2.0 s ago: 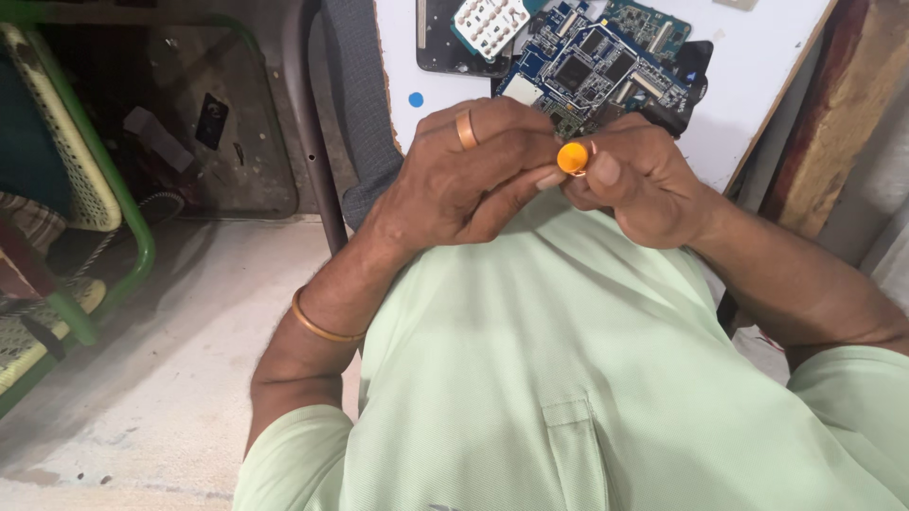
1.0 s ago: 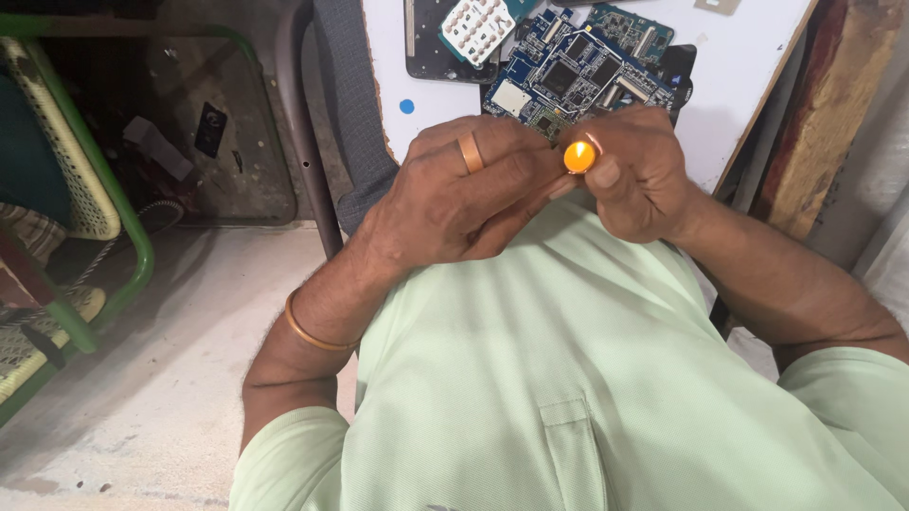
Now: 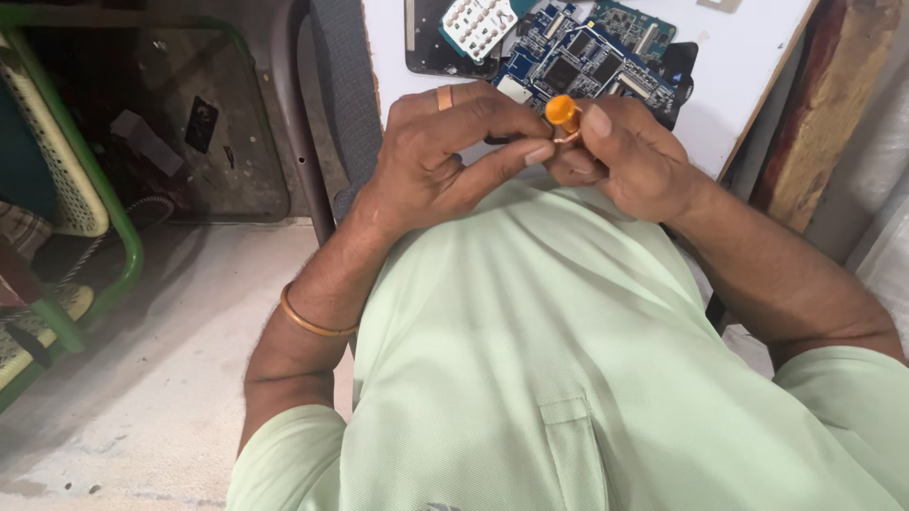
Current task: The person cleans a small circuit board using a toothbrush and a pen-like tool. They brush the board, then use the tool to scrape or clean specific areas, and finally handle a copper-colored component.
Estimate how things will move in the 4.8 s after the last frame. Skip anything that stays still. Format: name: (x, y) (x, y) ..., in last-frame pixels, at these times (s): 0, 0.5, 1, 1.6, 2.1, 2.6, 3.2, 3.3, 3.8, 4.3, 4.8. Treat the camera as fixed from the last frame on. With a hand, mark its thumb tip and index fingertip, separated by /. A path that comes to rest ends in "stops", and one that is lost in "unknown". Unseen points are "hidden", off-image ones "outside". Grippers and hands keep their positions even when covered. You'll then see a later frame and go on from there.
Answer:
orange pen-like screwdriver: (567, 118) (567, 135) (562, 137) (567, 141) (573, 117) (564, 134) (579, 100) (577, 101) (566, 109) (560, 150) (562, 155)
copper-colored coiled strip: (571, 135) (579, 149) (582, 137) (577, 153) (582, 137) (580, 132) (583, 121) (581, 122) (579, 109) (568, 164) (557, 169)
left hand: (567, 142)/(558, 120) (600, 165)/(582, 137) (618, 154)/(610, 121) (597, 170)/(583, 148) (588, 150)/(586, 125) (610, 147)/(599, 123) (577, 139)/(583, 116) (569, 141)/(572, 121) (572, 144)/(562, 124) (578, 190)/(581, 123) (566, 200)/(578, 128)
right hand: (603, 118)/(583, 174) (598, 139)/(558, 185) (596, 141)/(566, 179) (595, 147)/(561, 184) (615, 114)/(576, 173) (600, 133)/(558, 170) (612, 98)/(587, 157) (608, 102)/(575, 151) (592, 122)/(564, 152) (595, 151)/(586, 190) (595, 150)/(580, 197)

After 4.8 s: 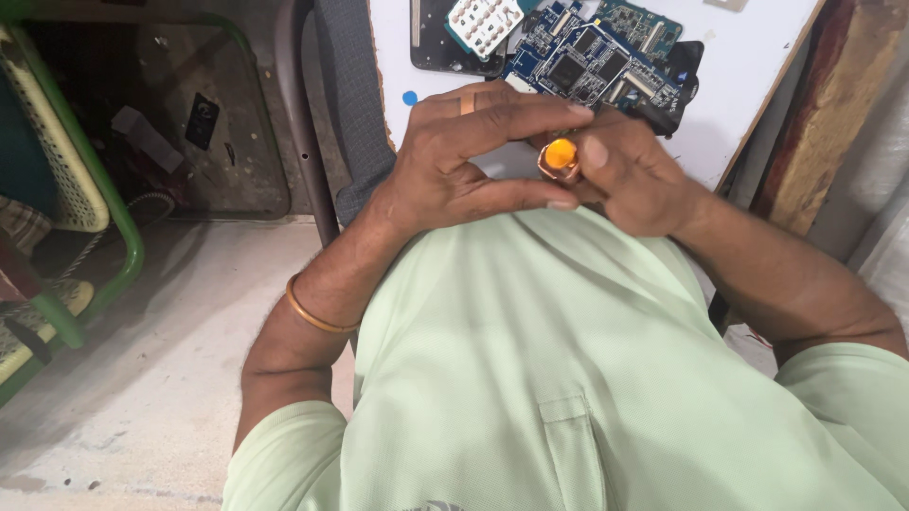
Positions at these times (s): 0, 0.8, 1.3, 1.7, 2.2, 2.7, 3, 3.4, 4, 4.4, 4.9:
orange pen-like screwdriver: (561, 152) (619, 95) (618, 71) (634, 61) (579, 77) (629, 92) (596, 123) (616, 116) (640, 112) (630, 134) (615, 127)
copper-colored coiled strip: (555, 166) (538, 146) (555, 135) (555, 97) (511, 101) (495, 125) (543, 149) (565, 128) (585, 146) (583, 117) (572, 117)
left hand: (565, 197)/(576, 124) (593, 160)/(536, 127) (592, 162)/(546, 107) (581, 121)/(570, 94) (542, 118)/(528, 66) (477, 142)/(508, 121) (517, 139)/(537, 147) (530, 136)/(554, 104) (610, 198)/(616, 112) (557, 144)/(561, 95) (545, 119)/(561, 124)
right hand: (594, 147)/(579, 194) (575, 131)/(570, 112) (570, 117)/(567, 116) (587, 98)/(572, 95) (605, 83)/(582, 68) (598, 116)/(606, 78) (546, 176)/(547, 107) (552, 156)/(557, 97) (575, 162)/(580, 125) (556, 128)/(587, 80) (546, 146)/(573, 81)

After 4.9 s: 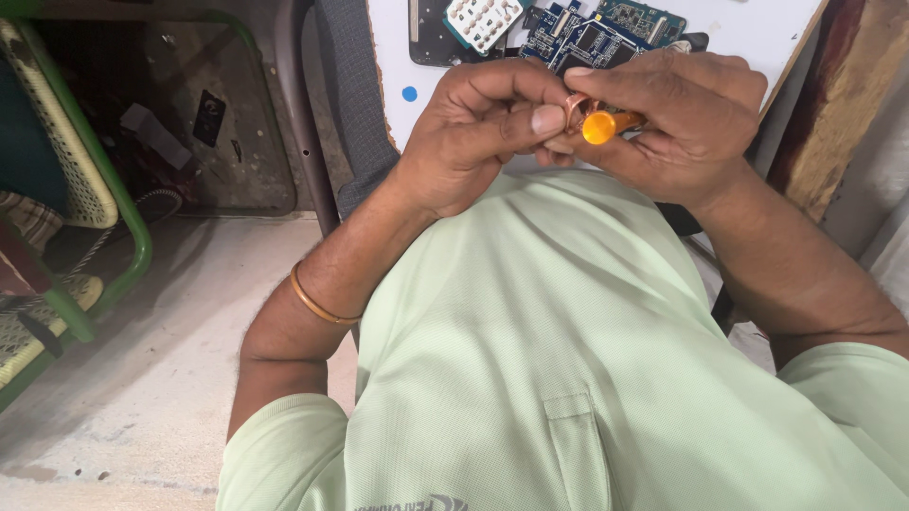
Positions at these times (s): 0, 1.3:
orange pen-like screwdriver: (619, 122) (625, 155)
copper-colored coiled strip: (575, 112) (590, 138)
left hand: (548, 113)/(565, 119) (566, 132)/(552, 137)
right hand: (549, 141)/(577, 75) (556, 163)/(580, 107)

